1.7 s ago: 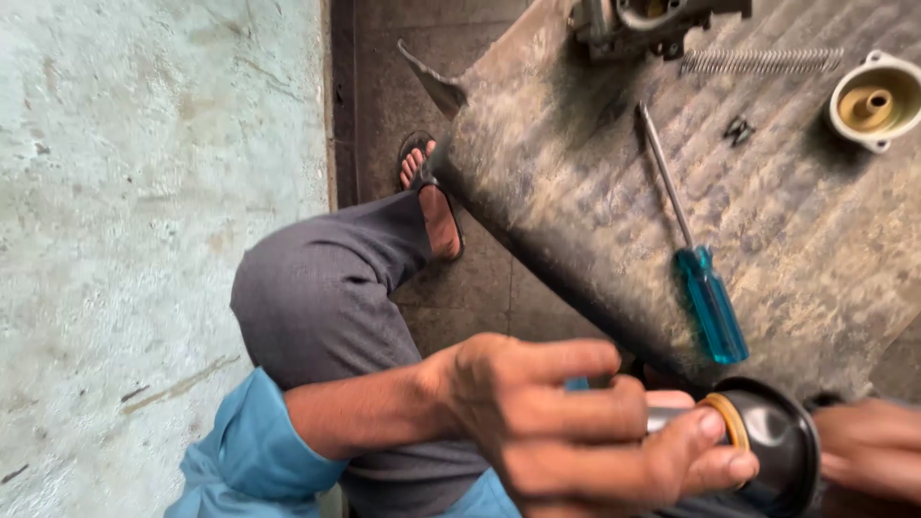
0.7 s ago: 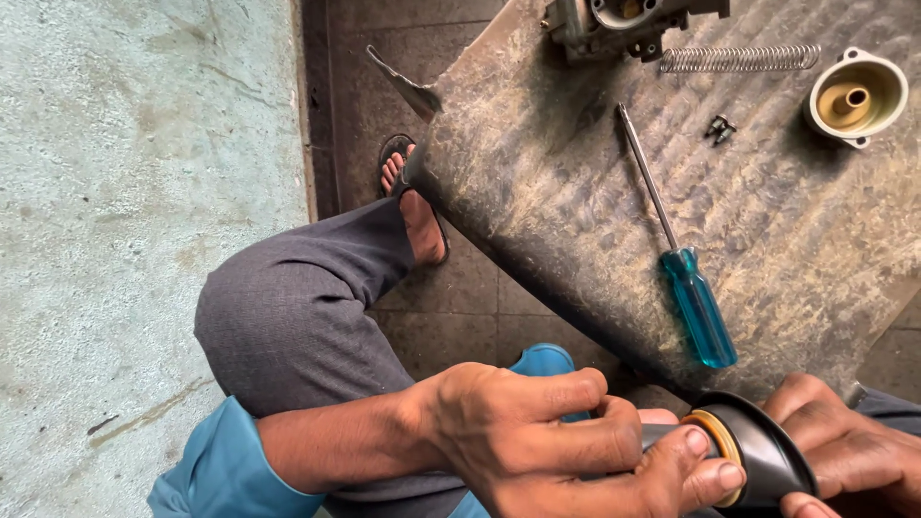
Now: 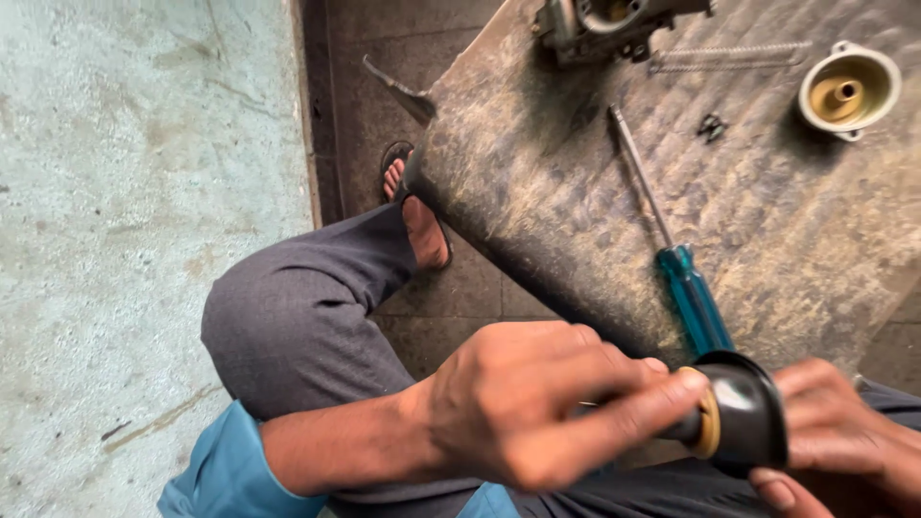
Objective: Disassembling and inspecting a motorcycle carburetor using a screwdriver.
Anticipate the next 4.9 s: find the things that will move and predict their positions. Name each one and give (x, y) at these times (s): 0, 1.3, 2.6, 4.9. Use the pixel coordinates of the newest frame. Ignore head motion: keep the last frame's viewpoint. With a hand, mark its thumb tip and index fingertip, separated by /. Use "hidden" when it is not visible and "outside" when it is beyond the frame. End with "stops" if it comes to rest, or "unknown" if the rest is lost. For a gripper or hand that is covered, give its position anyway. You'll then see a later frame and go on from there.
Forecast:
black carburetor slide with rubber diaphragm: (719, 414) (664, 372) (667, 415) (655, 388)
left hand: (626, 414)/(688, 392) (661, 412)/(650, 360) (650, 395)/(671, 370) (611, 362)/(641, 338)
right hand: (746, 461)/(764, 446) (681, 439)/(723, 394) (794, 442)/(806, 440) unknown

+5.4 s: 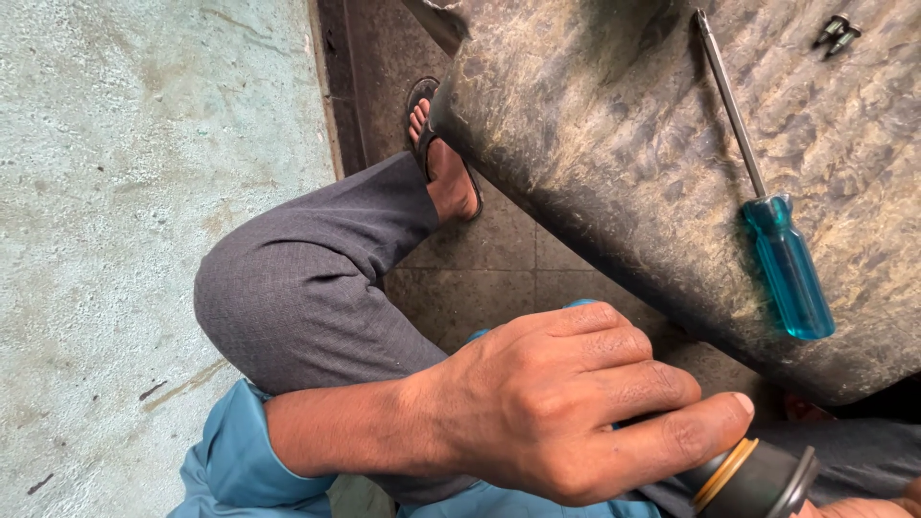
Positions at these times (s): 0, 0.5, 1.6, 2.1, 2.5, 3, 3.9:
black carburetor slide with rubber diaphragm: (737, 478) (707, 430) (725, 409) (741, 408) (735, 413) (746, 402) (725, 439)
left hand: (674, 426)/(719, 401) (652, 456)/(703, 400) (706, 459)/(665, 461) (707, 453)/(675, 470) (701, 454)/(671, 470) (696, 417)/(682, 490) (660, 455)/(676, 480)

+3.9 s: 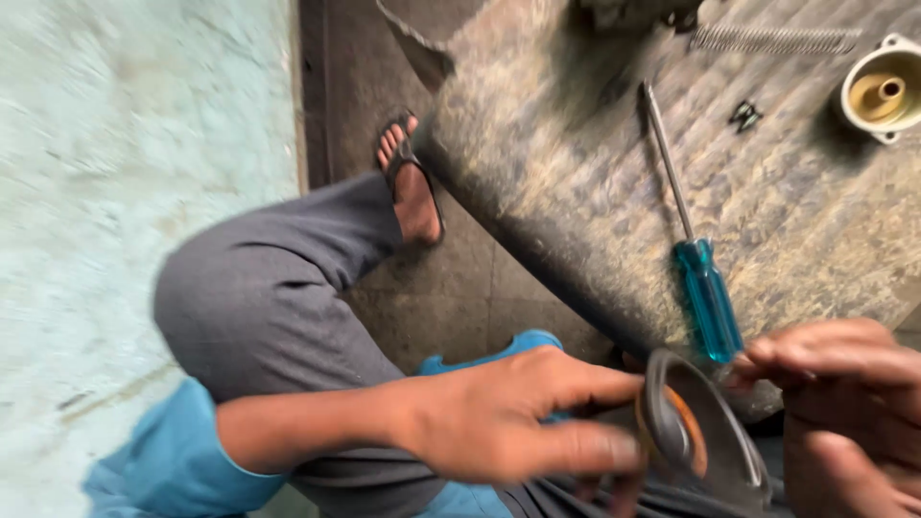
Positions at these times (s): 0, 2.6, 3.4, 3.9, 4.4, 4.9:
black carburetor slide with rubber diaphragm: (688, 432) (675, 474) (692, 486) (696, 487) (687, 477) (708, 397)
left hand: (632, 443)/(645, 473) (624, 482)/(676, 426) (624, 492)/(687, 450) (657, 434)/(677, 415) (524, 387)/(555, 434) (634, 405)/(691, 378)
right hand: (841, 430)/(817, 381) (702, 437)/(717, 385) (736, 443)/(734, 435) unknown

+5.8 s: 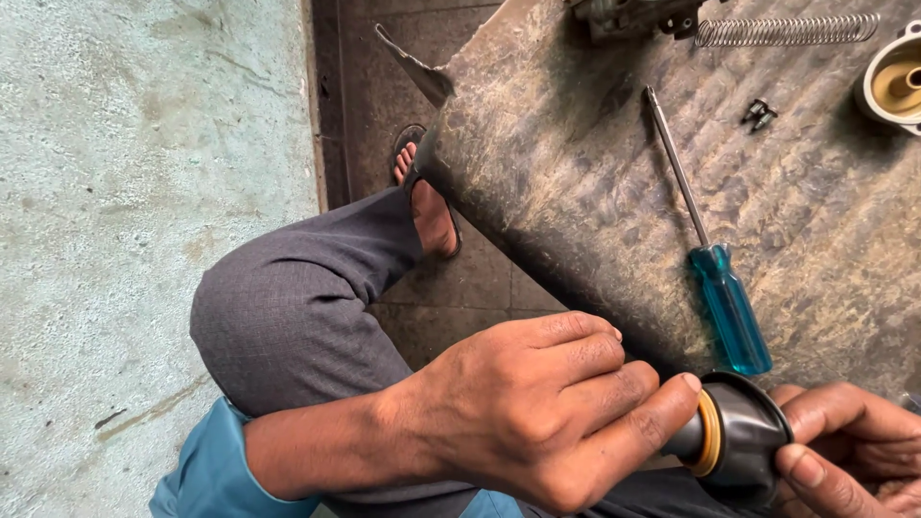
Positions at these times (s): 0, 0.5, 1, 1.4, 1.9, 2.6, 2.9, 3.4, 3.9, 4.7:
black carburetor slide with rubber diaphragm: (719, 435) (724, 414) (733, 425) (495, 400) (615, 390) (867, 371) (776, 329) (726, 348) (698, 369) (673, 371)
left hand: (634, 417)/(683, 370) (636, 418)/(678, 364) (644, 434)/(702, 409) (470, 430)/(459, 371) (380, 264)/(380, 238) (861, 470)/(840, 304) (794, 411)/(762, 309) (730, 385)/(711, 310) (725, 423)/(690, 318) (679, 416)/(722, 245)
right hand: (785, 444)/(781, 430) (733, 449)/(750, 441) (787, 454)/(779, 441) (532, 440)/(575, 406) (452, 318)/(427, 290) outside (820, 352)/(881, 307) (807, 340)/(794, 347) (727, 359)/(747, 324) (689, 408)/(708, 357)

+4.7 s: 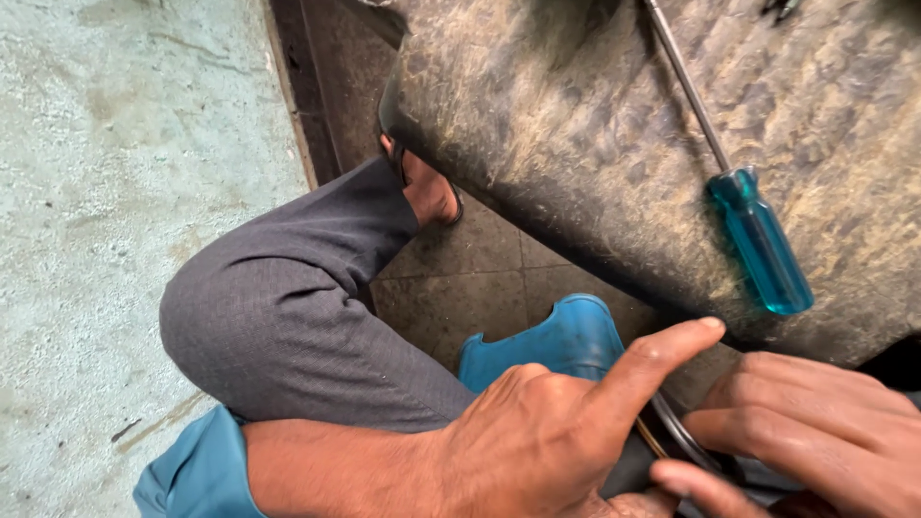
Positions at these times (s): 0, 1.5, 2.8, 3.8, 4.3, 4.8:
black carburetor slide with rubber diaphragm: (659, 443) (652, 444) (669, 461) (674, 439) (685, 452) (676, 459)
left hand: (664, 503)/(689, 319) (658, 495)/(673, 307) (641, 411)/(552, 443) (673, 471)/(560, 460) (647, 494)/(592, 483) (625, 504)/(590, 517)
right hand: (683, 471)/(696, 417) (726, 415)/(742, 422) (728, 461)/(751, 493) (751, 427)/(710, 418) (782, 434)/(751, 426) (790, 504)/(749, 477)

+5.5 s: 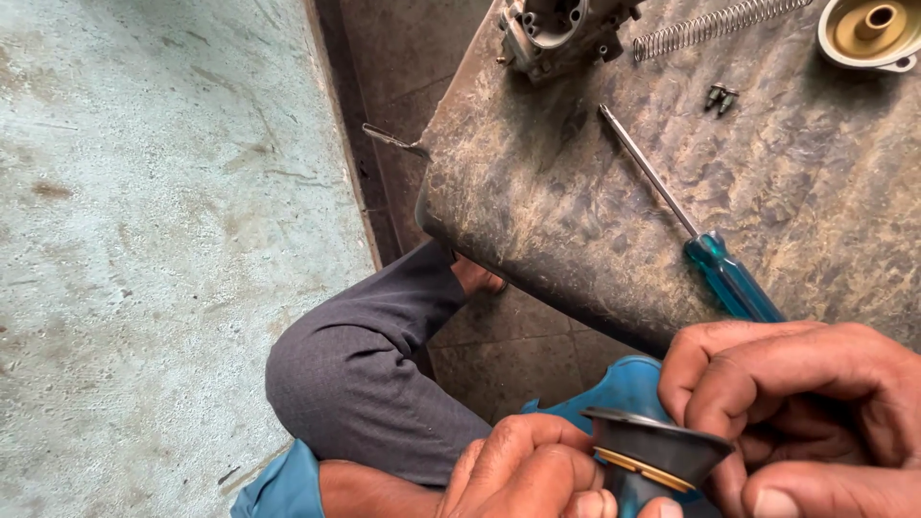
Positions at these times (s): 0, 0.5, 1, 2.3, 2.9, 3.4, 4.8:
black carburetor slide with rubber diaphragm: (648, 460) (660, 449) (645, 448) (660, 442) (655, 424) (630, 418) (626, 424)
left hand: (639, 494)/(583, 498) (603, 472)/(577, 494) (658, 496)/(581, 508) (661, 472)/(571, 458) (672, 479)/(578, 453) (632, 455)/(552, 453) (640, 465)/(572, 429)
right hand: (754, 493)/(732, 466) (725, 424)/(726, 455) (714, 428)/(700, 442) (719, 423)/(691, 470) (728, 450)/(696, 408) (736, 441)/(707, 417) (717, 405)/(686, 424)

